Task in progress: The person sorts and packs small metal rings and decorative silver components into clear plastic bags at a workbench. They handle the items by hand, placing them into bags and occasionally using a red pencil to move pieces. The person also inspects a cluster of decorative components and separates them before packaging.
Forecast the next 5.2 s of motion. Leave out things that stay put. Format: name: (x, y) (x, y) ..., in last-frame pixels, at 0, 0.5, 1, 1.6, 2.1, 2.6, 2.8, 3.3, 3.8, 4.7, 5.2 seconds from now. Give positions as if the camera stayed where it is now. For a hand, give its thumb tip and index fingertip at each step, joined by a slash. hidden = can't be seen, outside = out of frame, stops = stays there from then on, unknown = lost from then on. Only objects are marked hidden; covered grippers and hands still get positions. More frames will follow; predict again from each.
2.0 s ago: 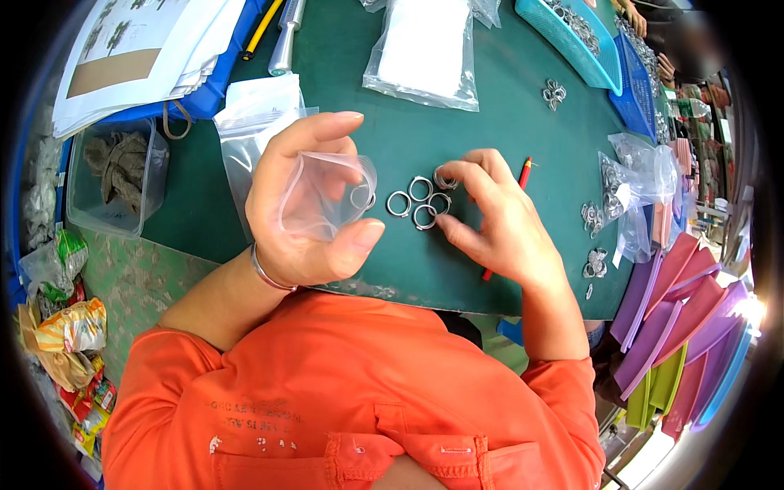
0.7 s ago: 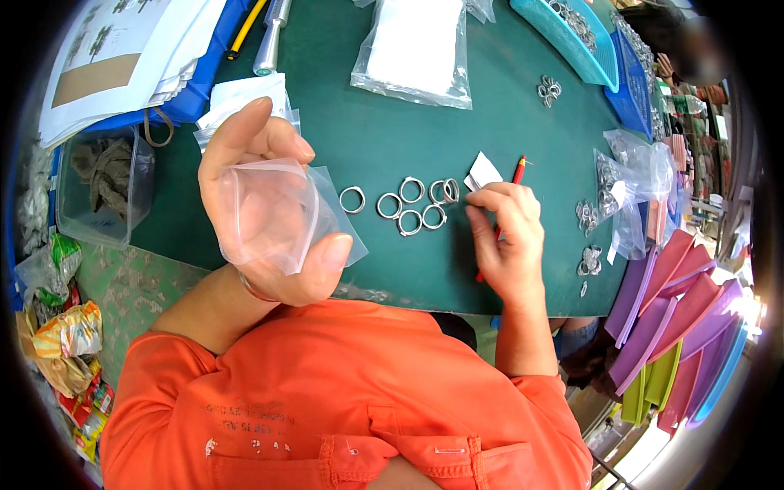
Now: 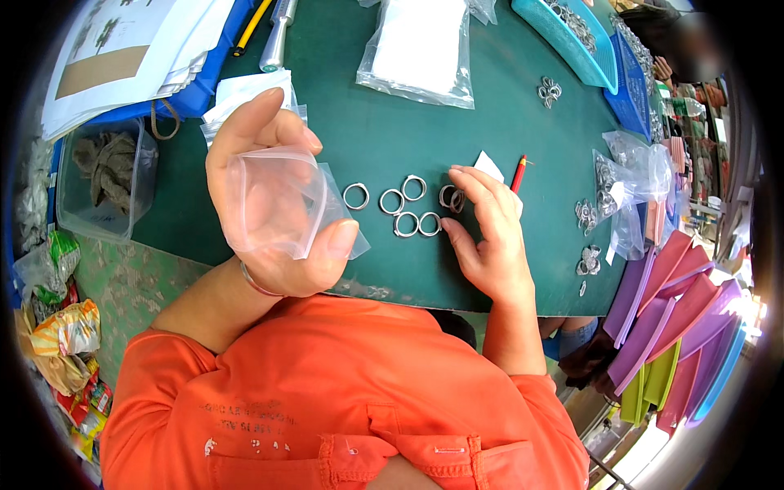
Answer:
small clear zip bag: (294, 205) (289, 207) (280, 137) (359, 153) (394, 202) stops
stack of silver rings: (452, 197) (444, 212) (436, 228) stops
silver ring: (405, 224) (404, 225) (413, 238) stops
small white paper labels: (488, 169) (488, 169) (495, 178) (489, 180) (489, 180) (499, 182) (503, 183) (500, 182) (490, 181) stops
left hand: (357, 231)/(261, 89) (349, 231)/(247, 86) (366, 195)/(313, 19) (407, 107)/(418, 51) (462, 158)/(482, 128) (457, 185)/(477, 174) (452, 187)/(466, 182) (454, 161)/(487, 149) (455, 150)/(475, 139) (451, 160)/(472, 151) (455, 165)/(471, 159)
right hand: (453, 218)/(453, 179) (405, 245)/(407, 221) (480, 190)/(496, 170) (490, 189)/(493, 188) (491, 198)/(490, 199) (485, 195)/(485, 197) (485, 194)/(487, 195) (479, 186)/(489, 190) (483, 185)/(491, 175) (478, 191)/(494, 177) (477, 193)/(491, 170)

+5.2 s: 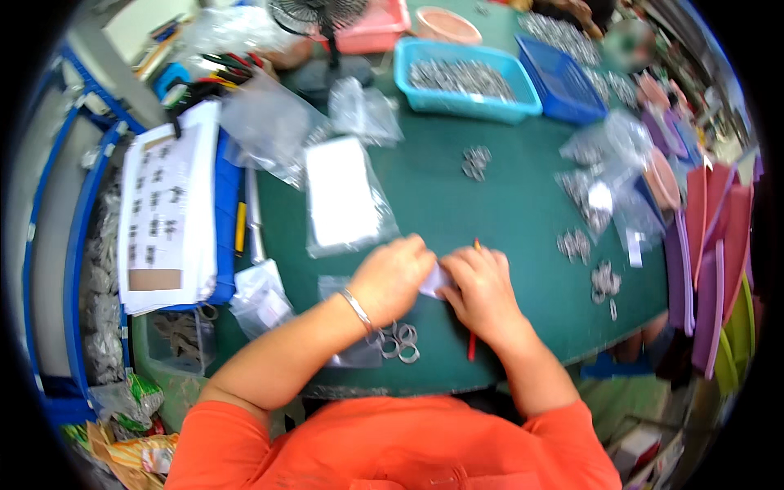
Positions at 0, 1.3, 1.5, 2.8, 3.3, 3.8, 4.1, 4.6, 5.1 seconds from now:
small clear zip bag: (350, 325) (350, 325) (350, 325) (349, 324) (348, 351) (372, 362) (372, 358) stops
stack of silver rings: (405, 334) (405, 334) (405, 334) (405, 334) (408, 334) (393, 327) (394, 325) (410, 316) (410, 313)
left hand: (416, 275)/(427, 264) (410, 278)/(421, 267) (417, 271)/(416, 265) (345, 299)/(350, 275) (331, 346)/(343, 340) (380, 347)/(380, 340) (382, 340)/(379, 335) stops
right hand: (445, 288)/(444, 266) (437, 285)/(442, 275) (448, 276)/(453, 269) (424, 319)/(417, 304) (412, 330)/(411, 322) (404, 318)/(401, 313) (402, 320)/(398, 312) (407, 312)/(398, 303) (408, 311)/(400, 301)

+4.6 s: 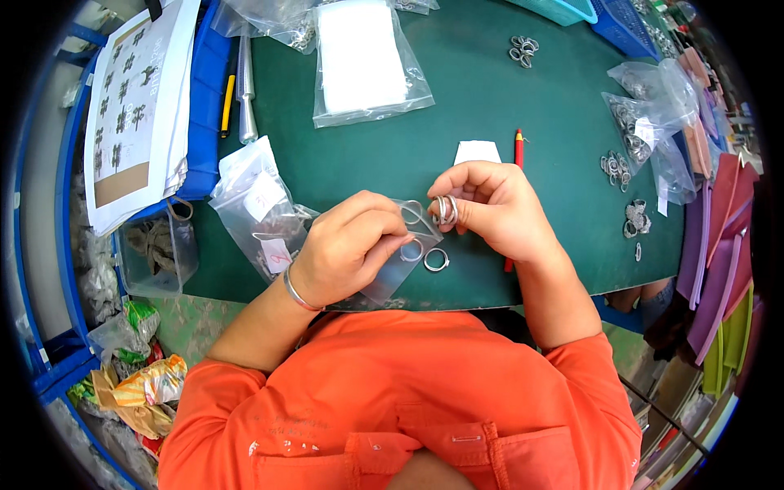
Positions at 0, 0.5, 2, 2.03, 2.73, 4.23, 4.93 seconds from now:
small clear zip bag: (398, 251) (393, 256) (436, 219) (436, 219) (436, 219) (436, 219) (382, 236)
stack of silver rings: (446, 209) (445, 205) (464, 193) (461, 194) (408, 247) (458, 197) (450, 207)
left hand: (404, 235)/(399, 230) (409, 240)/(398, 231) (451, 235)/(404, 146) (449, 235)/(404, 144) (414, 240)/(387, 160) unknown
right hand: (441, 204)/(429, 192) (440, 203)/(432, 190) (464, 186)/(467, 176) (462, 187)/(465, 176) (409, 243)/(414, 229) (441, 190)/(440, 179) (437, 200)/(442, 198)

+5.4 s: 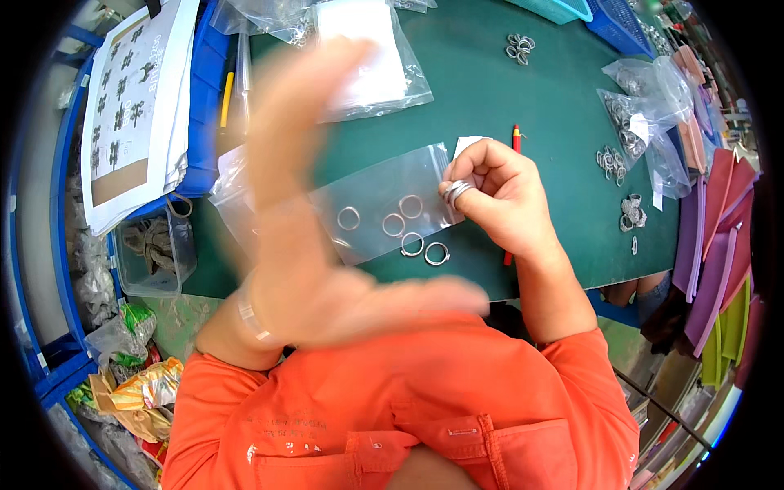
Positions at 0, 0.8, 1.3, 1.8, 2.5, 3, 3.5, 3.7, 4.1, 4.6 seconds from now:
small clear zip bag: (382, 202) (377, 196) (390, 172) (368, 165) (277, 156) (281, 157) (306, 162) (319, 154) (356, 146) (397, 116)
stack of silver rings: (457, 192) (437, 180) (429, 177) hidden hidden hidden hidden hidden hidden hidden
silver ring: (393, 225) (393, 225) (393, 225) (393, 225) (393, 225) (399, 203) (406, 177) (409, 165) hidden hidden
silver ring: (410, 206) hidden hidden hidden (394, 226) hidden hidden hidden hidden hidden
silver ring: (436, 254) (436, 254) (436, 254) (436, 254) (427, 257) (421, 259) hidden hidden hidden hidden
left hand: (449, 269)/(399, 81) (398, 188)/(328, 92) (405, 193)/(365, 89) (396, 180)/(325, 82) (348, 150)/(222, 89) (348, 153)/(221, 90) (358, 158)/(232, 89) (369, 162)/(252, 85) (399, 161)/(304, 68) (416, 179)/(381, 114)
right hand: (445, 194)/(447, 182) (436, 178)/(431, 167) (425, 174)/(432, 139) (445, 214)/(451, 197) (416, 238)/(410, 222) (433, 257)/(424, 244) (383, 219)/(364, 197) (424, 157)/(417, 145) (387, 153)/(353, 124) (448, 97)/(447, 105)

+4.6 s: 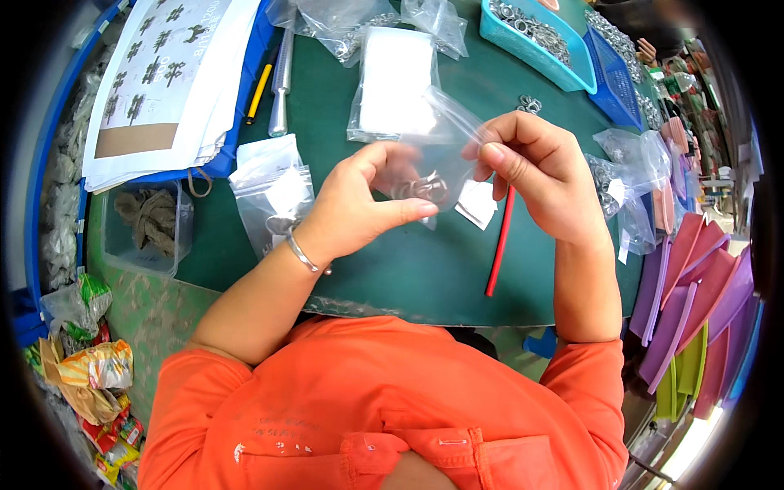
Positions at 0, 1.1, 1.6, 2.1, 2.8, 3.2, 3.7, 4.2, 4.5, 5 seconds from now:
small clear zip bag: (429, 153) (427, 231) (427, 231) (428, 240) (427, 282) (447, 279) (447, 279) (447, 279) (447, 279) (440, 280)
bunch of decorative silver rings: (528, 105) (528, 105) (532, 124) (547, 155) (531, 145) (539, 184) (509, 188) (503, 196) (465, 203) (401, 224)
left hand: (430, 210)/(407, 147) (402, 216)/(405, 181) (397, 196)/(401, 170) (440, 179)/(446, 170) (408, 253)/(409, 245) (442, 234)/(455, 214) (416, 254)/(426, 224) (434, 238)/(443, 218) (401, 155)/(443, 179) (429, 228)/(428, 219)
right hand: (480, 149)/(475, 155) (537, 100)/(544, 95) (533, 105)/(537, 106) (541, 131)/(539, 128) (517, 135)/(514, 130) (529, 168)/(509, 149) (541, 173)/(498, 140) (529, 173)/(494, 153) (492, 170)/(448, 157) (450, 265)/(459, 255)

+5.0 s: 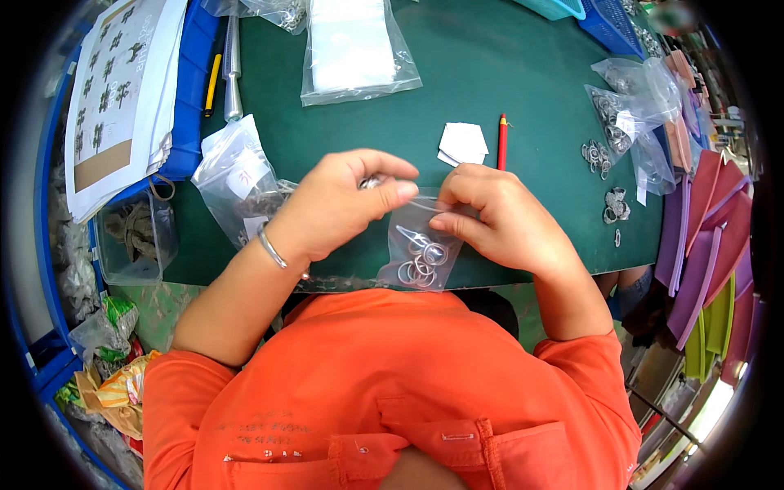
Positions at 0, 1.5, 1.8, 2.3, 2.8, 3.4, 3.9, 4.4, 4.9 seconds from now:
small clear zip bag: (423, 241) (408, 214) stops
small clear zip bag: hidden hidden hidden hidden (431, 120) (398, 140) (395, 152) (404, 142) (405, 139)
bunch of decorative silver rings: (370, 184) (359, 173) (356, 174) (347, 170) (356, 175) (353, 186) (341, 187) (345, 198) (350, 201)
plastic pack of zip bags: (354, 47) (350, 39) (354, 38) (354, 30) (362, 39) stops
left hand: (409, 184)/(410, 174) (360, 130)/(375, 129) (362, 132)/(374, 132) (347, 127)/(366, 137) (388, 158)/(396, 162) (393, 175)/(377, 190) (378, 171)/(367, 188) (370, 158)/(365, 183) (362, 157)/(358, 182)
right hand: (440, 222)/(450, 209) (373, 93)/(370, 67) (379, 95)/(372, 78) (376, 78)/(379, 67) (465, 81)/(472, 58) (402, 186)/(396, 178) (392, 198)/(377, 203) (379, 188)/(389, 190) (380, 181)/(396, 174)

